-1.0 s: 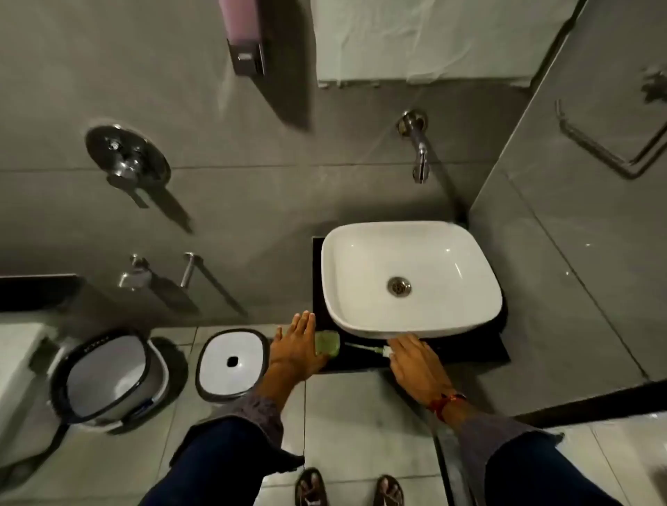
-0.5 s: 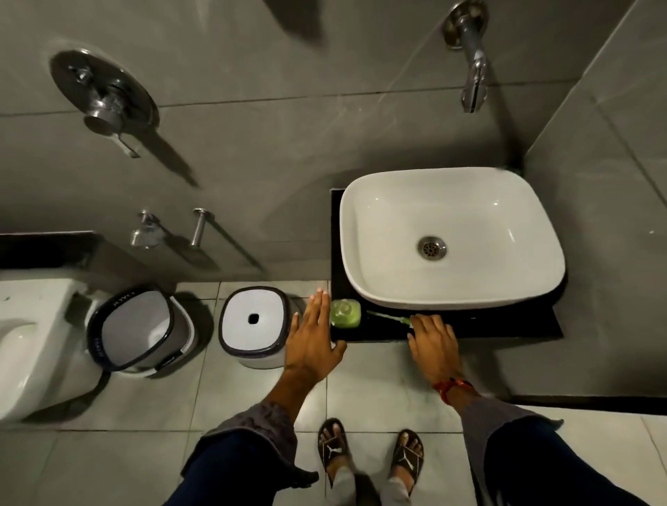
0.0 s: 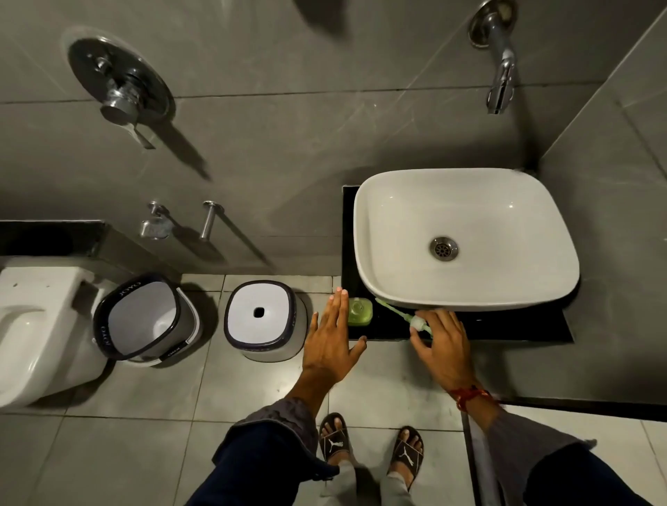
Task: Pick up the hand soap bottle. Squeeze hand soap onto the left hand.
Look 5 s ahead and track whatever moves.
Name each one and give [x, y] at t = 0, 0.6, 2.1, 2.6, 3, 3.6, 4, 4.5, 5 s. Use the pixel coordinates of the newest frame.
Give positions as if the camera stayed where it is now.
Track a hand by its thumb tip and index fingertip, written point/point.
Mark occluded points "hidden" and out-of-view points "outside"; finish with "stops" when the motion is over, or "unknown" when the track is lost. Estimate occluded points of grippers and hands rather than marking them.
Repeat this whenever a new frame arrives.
soap pump with dip tube: [413, 320] [395, 310] [353, 305] stops
right hand: [415, 332]/[418, 319] [393, 319]/[396, 304] [340, 302]/[354, 292] [350, 313]/[358, 299] [346, 307]/[357, 295] [347, 302]/[364, 299] [347, 304]/[364, 301] [347, 306]/[363, 308] [344, 301]/[352, 294]

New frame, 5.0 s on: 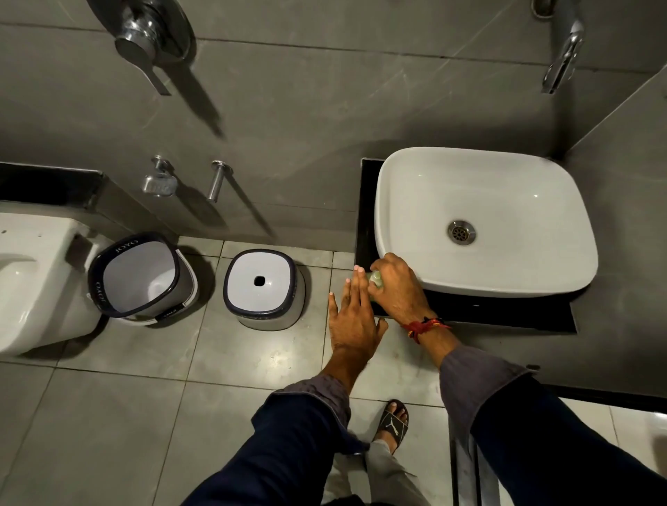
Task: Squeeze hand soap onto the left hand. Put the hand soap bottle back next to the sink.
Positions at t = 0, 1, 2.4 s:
soap pump with dip tube: [376, 278] [381, 280] [372, 264]
left hand: [390, 318]/[361, 272] [392, 319]/[360, 274] [358, 280]/[353, 259]
right hand: [366, 276]/[373, 269] [384, 281]/[391, 273] [377, 289]/[378, 270]

